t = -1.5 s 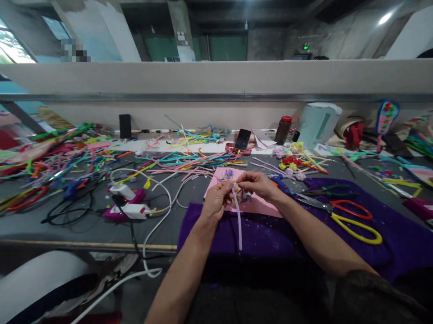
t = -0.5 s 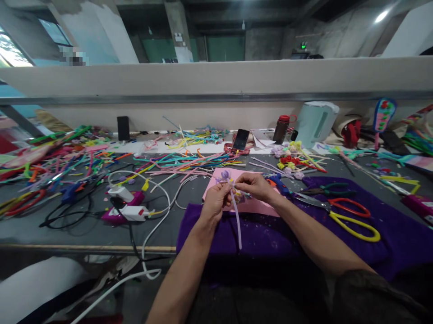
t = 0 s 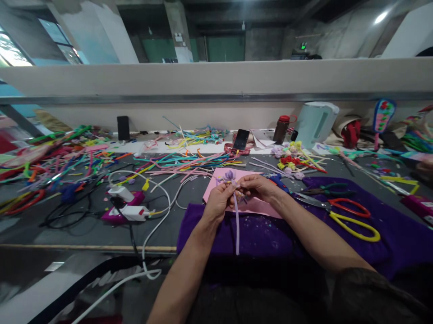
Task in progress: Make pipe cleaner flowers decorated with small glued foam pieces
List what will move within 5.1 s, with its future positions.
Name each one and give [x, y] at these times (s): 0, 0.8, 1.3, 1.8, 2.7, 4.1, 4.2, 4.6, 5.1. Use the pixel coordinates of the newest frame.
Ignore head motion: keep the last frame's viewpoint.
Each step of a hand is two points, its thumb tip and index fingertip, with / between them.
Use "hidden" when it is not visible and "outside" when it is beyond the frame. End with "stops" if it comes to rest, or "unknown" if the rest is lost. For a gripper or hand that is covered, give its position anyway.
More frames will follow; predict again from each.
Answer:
lilac pipe cleaner flower: [235, 193] [231, 193] [208, 183] [214, 175] hidden [218, 162] [225, 165] [233, 177] [238, 182]
left hand: [237, 185]/[236, 193] [231, 181]/[232, 190] [208, 173]/[207, 177] [215, 162]/[213, 166] unknown
right hand: [241, 185]/[240, 189] [251, 179]/[242, 169] [257, 176]/[251, 176] [258, 181]/[256, 179] [269, 183]/[265, 181] [266, 171]/[260, 175] [261, 169]/[255, 174] [250, 173]/[244, 177] [251, 174]/[243, 172]

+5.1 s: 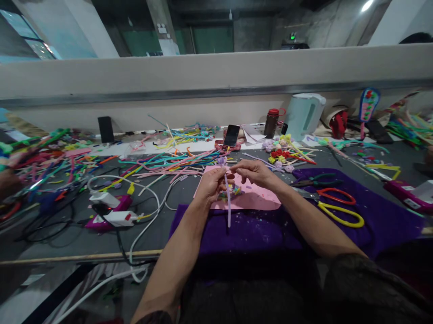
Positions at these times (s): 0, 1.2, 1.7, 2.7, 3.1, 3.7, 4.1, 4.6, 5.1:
lilac pipe cleaner flower: [226, 180] [226, 180] [218, 176] [224, 179] [225, 179] [216, 178] [216, 182] stops
blue hot glue gun: [255, 172] [255, 172] [259, 169] [265, 164] [268, 154] [255, 151] [256, 153] [257, 157] [256, 159]
left hand: [228, 169]/[229, 173] [229, 169]/[228, 173] [220, 164]/[220, 169] [227, 170]/[228, 176] [228, 170]/[228, 176] [219, 167]/[221, 174] [220, 171]/[220, 177] [224, 173]/[223, 178] [224, 173]/[224, 179]
right hand: [238, 171]/[230, 170] [234, 180]/[233, 182] [245, 169]/[239, 167] [269, 172]/[273, 176] [272, 162]/[271, 165] [254, 164]/[256, 161] [256, 170]/[259, 163] [256, 174]/[255, 166] [254, 174]/[251, 166]

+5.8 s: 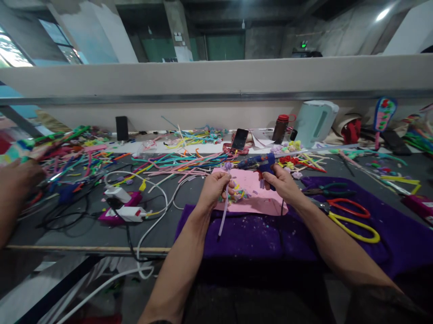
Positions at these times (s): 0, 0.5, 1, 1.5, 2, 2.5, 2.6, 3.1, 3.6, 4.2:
blue hot glue gun: [263, 164] [263, 164] [261, 165] [262, 166] [262, 166] [270, 158] [269, 159] [269, 167] [262, 166] [263, 168]
right hand: [264, 174]/[264, 176] [264, 175]/[265, 178] [263, 177]/[263, 178] [263, 176]/[262, 176] [263, 176]/[261, 176] [272, 166]/[269, 167] [271, 166]/[267, 167] [270, 166]/[265, 169] [265, 177]/[262, 171] [264, 181]/[262, 174]

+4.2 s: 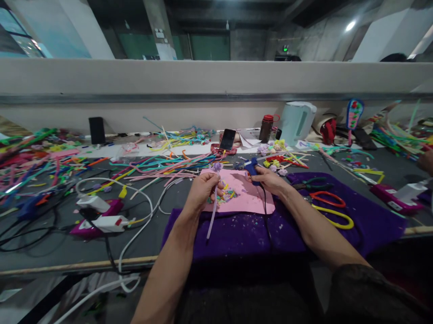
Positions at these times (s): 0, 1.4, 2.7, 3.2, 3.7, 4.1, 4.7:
lilac pipe cleaner flower: [216, 188] [225, 193] [235, 192] [236, 194] [236, 195] [237, 195] [233, 188]
blue hot glue gun: [250, 167] [238, 174] stops
left hand: [222, 176]/[220, 183] [231, 182]/[232, 193] [237, 193]/[231, 200] [237, 194]/[231, 202] [237, 194]/[231, 202] [237, 195]/[231, 202] [235, 187]/[232, 194]
right hand: [252, 180]/[249, 173] [237, 186]/[235, 185] [248, 184]/[247, 187] [247, 186]/[246, 188] [246, 187]/[245, 189] [247, 188]/[246, 190] [255, 173]/[247, 169]

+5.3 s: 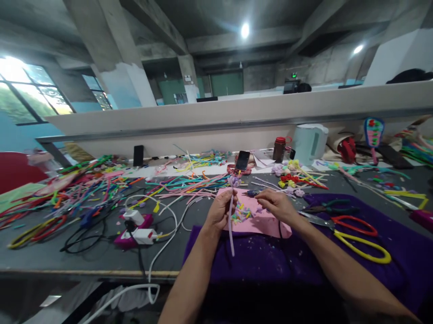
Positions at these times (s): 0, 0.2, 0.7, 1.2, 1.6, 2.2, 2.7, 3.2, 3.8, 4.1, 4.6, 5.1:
lilac pipe cleaner flower: [232, 198] [234, 200] [238, 202] [245, 206] [254, 211] [253, 210] [251, 203] [257, 196] [254, 212] [251, 202] [248, 200] [249, 199]
left hand: [233, 192]/[236, 194] [235, 193]/[237, 194] [240, 196]/[242, 198] [248, 202]/[249, 207] [254, 209]/[255, 216] [254, 208]/[254, 214] [250, 200]/[252, 203] [241, 195]/[243, 198] [243, 205]/[248, 193] [250, 202]/[251, 199] [249, 199]/[247, 200] [243, 196]/[245, 192]
right hand: [261, 201]/[255, 200] [257, 205]/[256, 205] [257, 206]/[258, 207] [260, 207]/[255, 192] [260, 218]/[253, 194] [259, 215]/[254, 191] [249, 210]/[249, 212] [260, 200]/[254, 207] [256, 215]/[254, 224] [255, 204]/[252, 214] [251, 202]/[251, 203] [254, 203]/[255, 206]

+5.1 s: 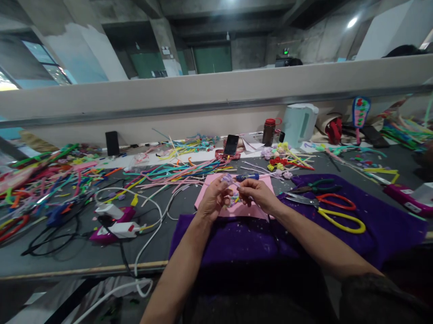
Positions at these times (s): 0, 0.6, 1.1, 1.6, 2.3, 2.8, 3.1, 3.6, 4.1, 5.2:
lilac pipe cleaner flower: [235, 185] [240, 185] [233, 185] [238, 191] [241, 192] [241, 192] [241, 192] [245, 193] [244, 199] [246, 199]
left hand: [229, 183]/[231, 178] [236, 187]/[235, 182] [233, 183]/[233, 184] [237, 184]/[239, 193] [244, 191]/[242, 195] [244, 192]/[242, 196] [245, 192]/[243, 196] [243, 191]/[237, 182] [235, 188]/[234, 181] [239, 198]/[240, 184]
right hand: [240, 189]/[241, 192] [243, 183]/[240, 188] [241, 183]/[242, 184] [240, 184]/[238, 185] [241, 184]/[242, 188] [241, 185]/[243, 189] [242, 185]/[245, 189] [242, 187]/[248, 192] [239, 197]/[245, 200] [242, 198]/[241, 202]

